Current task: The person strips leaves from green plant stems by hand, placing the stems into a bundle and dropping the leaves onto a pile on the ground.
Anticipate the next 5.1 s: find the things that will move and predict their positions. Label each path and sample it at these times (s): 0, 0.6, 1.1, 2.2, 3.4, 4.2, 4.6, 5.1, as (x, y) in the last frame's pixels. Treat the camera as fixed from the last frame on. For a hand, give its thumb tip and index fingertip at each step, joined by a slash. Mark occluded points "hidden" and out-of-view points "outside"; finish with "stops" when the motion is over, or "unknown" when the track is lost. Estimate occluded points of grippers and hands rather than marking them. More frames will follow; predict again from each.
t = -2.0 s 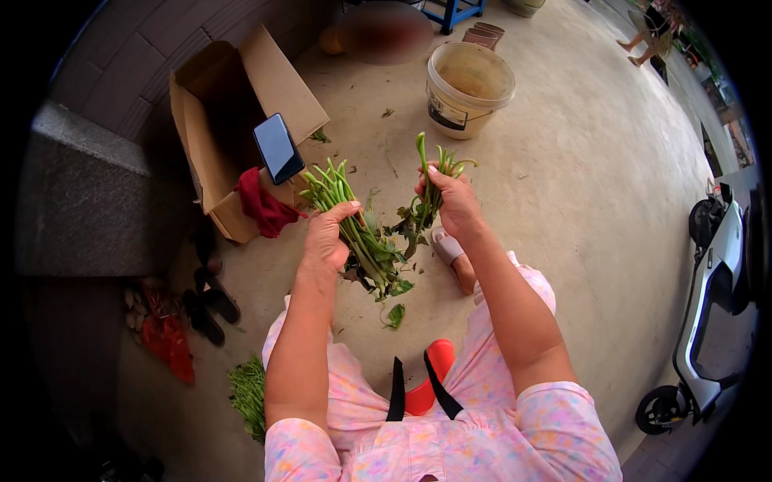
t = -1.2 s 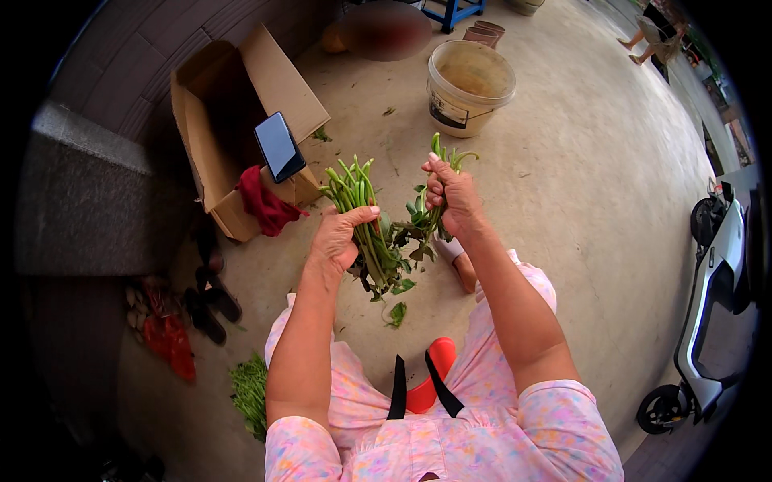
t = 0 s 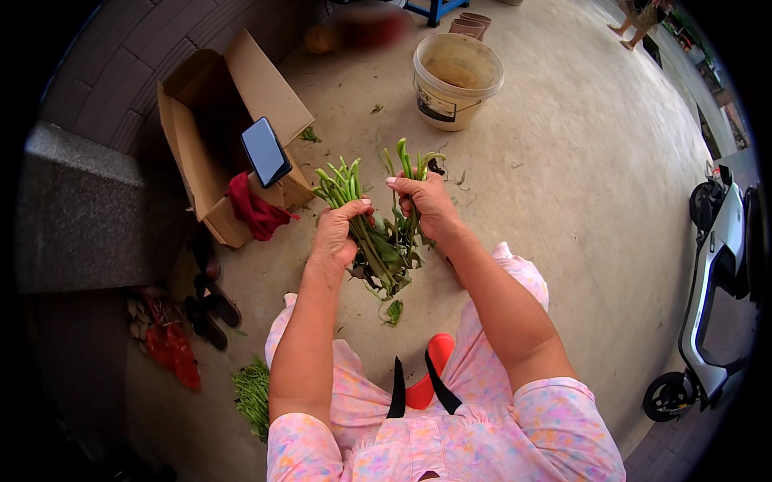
bunch of leafy green stems: (365, 229) (347, 230) (358, 226) (352, 223) (349, 222) (353, 223) stops
bunch of leafy green stems: (411, 199) (412, 194) (392, 204) (398, 197) (413, 189) (411, 195) (382, 216) (382, 216)
left hand: (366, 202)/(364, 199) (343, 209)/(346, 201) (366, 213)/(363, 199) (339, 193)/(340, 189) (344, 195)/(345, 190) (348, 195)/(352, 191) (350, 189)/(350, 188) (349, 188)/(353, 187)
right hand: (391, 179)/(397, 183) (396, 172)/(400, 176) (370, 194)/(375, 197) (378, 188)/(381, 189) (407, 162)/(404, 166) (390, 176)/(397, 180) (359, 213)/(363, 208) (366, 212)/(366, 209)

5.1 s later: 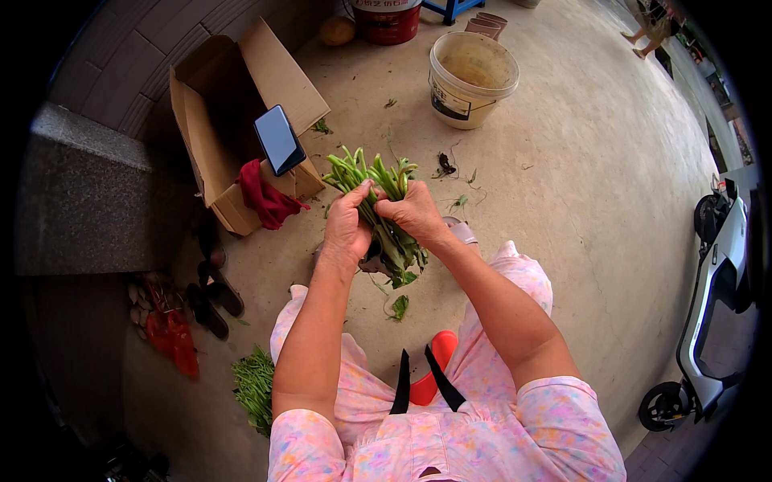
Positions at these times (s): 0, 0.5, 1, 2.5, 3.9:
bunch of leafy green stems: (369, 212) (365, 210) (329, 209) (373, 216) (320, 191)
bunch of leafy green stems: (397, 210) (410, 202) (441, 189) (409, 194) (460, 174)
left hand: (364, 179)/(369, 179) (354, 179)/(357, 178) (309, 179)/(311, 177) (373, 194)/(377, 186) (273, 171)/(278, 171)
right hand: (381, 204)/(381, 202) (396, 192)/(401, 193) (442, 164)/(443, 167) (381, 179)/(384, 180) (470, 138)/(475, 145)

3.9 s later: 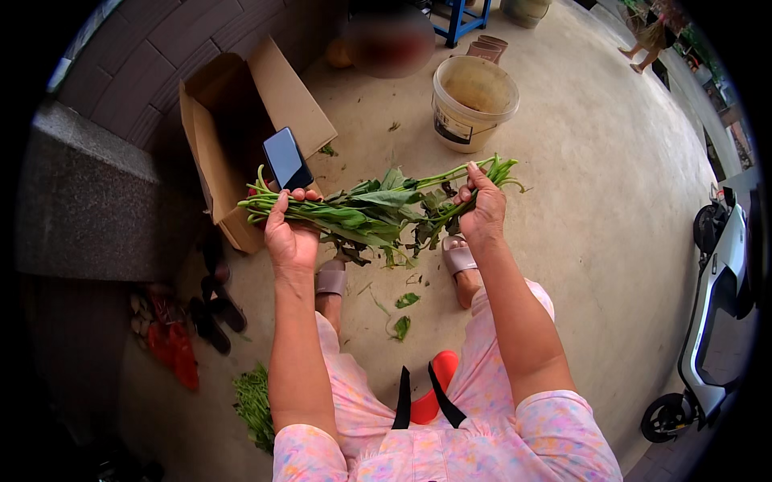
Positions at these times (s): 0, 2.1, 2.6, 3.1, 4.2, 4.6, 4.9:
bunch of leafy green stems: (328, 214) (371, 242) (382, 245) (382, 246) (340, 234) (371, 243) (371, 246)
bunch of leafy green stems: (462, 199) (438, 205) (428, 218) (411, 215) (457, 209) (452, 212) (430, 211)
left hand: (284, 194)/(288, 193) (357, 200)/(359, 207) (376, 209)/(379, 210) (384, 217)/(387, 212) (313, 198)/(316, 201) (353, 202)/(355, 209) (366, 208)/(368, 212)
right hand: (471, 164)/(476, 171) (424, 178)/(410, 198) (401, 187)/(408, 198) (385, 203)/(394, 209) (454, 172)/(445, 186) (444, 180)/(443, 193) (417, 185)/(422, 191)

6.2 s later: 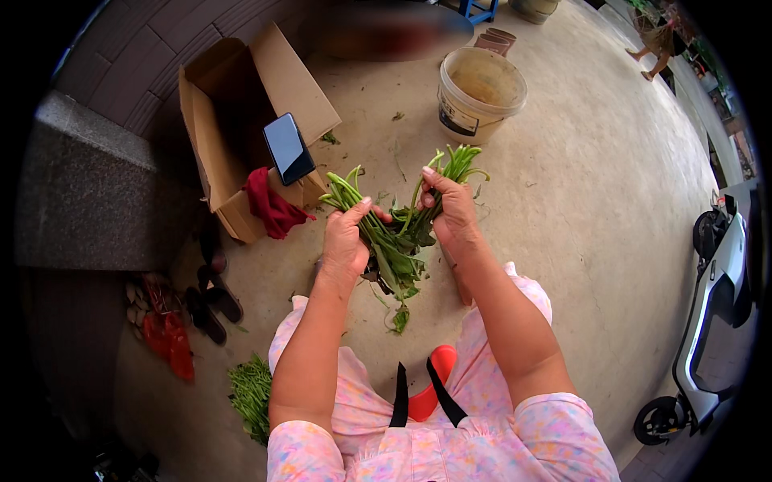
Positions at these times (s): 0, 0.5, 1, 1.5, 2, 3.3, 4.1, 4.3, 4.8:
bunch of leafy green stems: (374, 231) (335, 236) (353, 233) (375, 232) (389, 229) (344, 227) (384, 225) (392, 233) (369, 227)
bunch of leafy green stems: (435, 195) (444, 193) (437, 198) (422, 211) (424, 210) (446, 201) (430, 210) (427, 210) (440, 208)
left hand: (368, 199)/(371, 203) (319, 199)/(321, 202) (342, 194)/(344, 195) (385, 208)/(380, 205) (401, 208)/(401, 196) (334, 191)/(334, 188) (388, 208)/(390, 195) (402, 210)/(405, 196) (365, 196)/(364, 194)
right hand: (428, 169)/(429, 176) (465, 148)/(453, 154) (425, 169)/(421, 166) (399, 189)/(400, 194) (400, 194)/(405, 198) (450, 165)/(452, 171) (405, 190)/(409, 191) (398, 195)/(403, 195) (429, 172)/(433, 172)

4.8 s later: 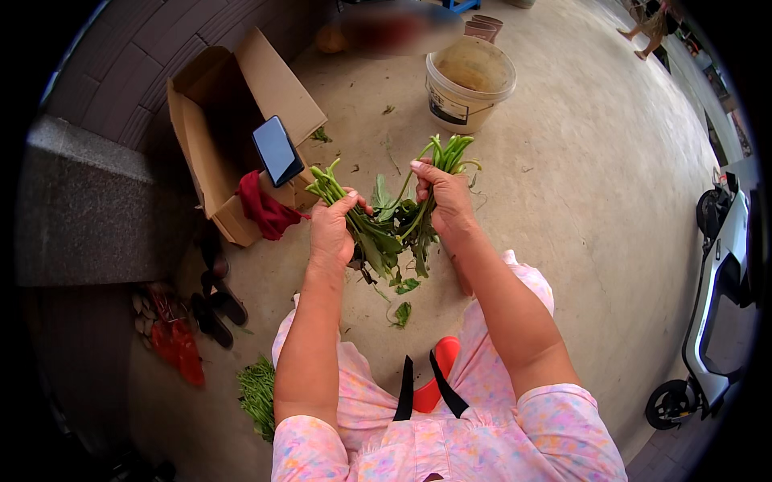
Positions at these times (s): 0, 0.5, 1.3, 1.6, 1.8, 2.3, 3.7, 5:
bunch of leafy green stems: (359, 223) (331, 231) (363, 226) (371, 226) (374, 227) (340, 222) (410, 259) (391, 260)
bunch of leafy green stems: (429, 199) (434, 196) (409, 209) (406, 211) (409, 211) (413, 200) (506, 201) (434, 207)
left hand: (354, 193)/(353, 191) (326, 193)/(322, 190) (364, 199)/(359, 191) (381, 200)/(376, 190) (383, 205)/(380, 193) (332, 184)/(333, 192) (412, 241)/(410, 236) (415, 227)/(402, 224)
right hand: (416, 164)/(420, 164) (432, 153)/(435, 155) (383, 187)/(391, 193) (378, 191)/(384, 193) (380, 193)/(386, 192) (407, 165)/(405, 170) (510, 190)/(518, 197) (425, 171)/(420, 175)

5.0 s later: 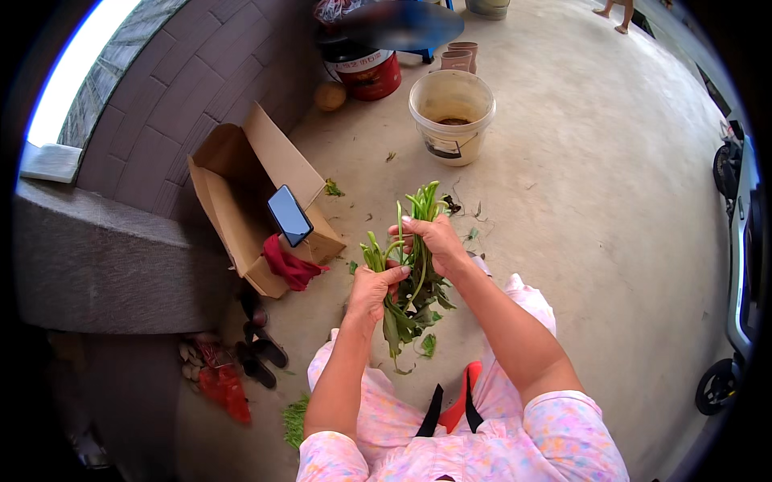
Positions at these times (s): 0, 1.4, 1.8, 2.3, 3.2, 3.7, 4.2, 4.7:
bunch of leafy green stems: (390, 299) (365, 281) (362, 274) (363, 280) (368, 279) (347, 271) (367, 280) (351, 278)
bunch of leafy green stems: (421, 247) (398, 258) (397, 258) (388, 259) (393, 257) (418, 246) (401, 251) (406, 253)
left hand: (407, 267)/(396, 267) (361, 265)/(368, 243) (361, 257)/(359, 250) (363, 253)/(366, 244) (372, 254)/(373, 250) (339, 245)/(342, 243) (379, 258)/(380, 259) (364, 252)/(361, 252)
right hand: (406, 218)/(405, 221) (374, 242)/(384, 247) (372, 241)/(378, 244) (364, 245)/(367, 242) (372, 247)/(374, 243) (406, 213)/(413, 217) (381, 233)/(386, 230) (393, 221)/(397, 222)

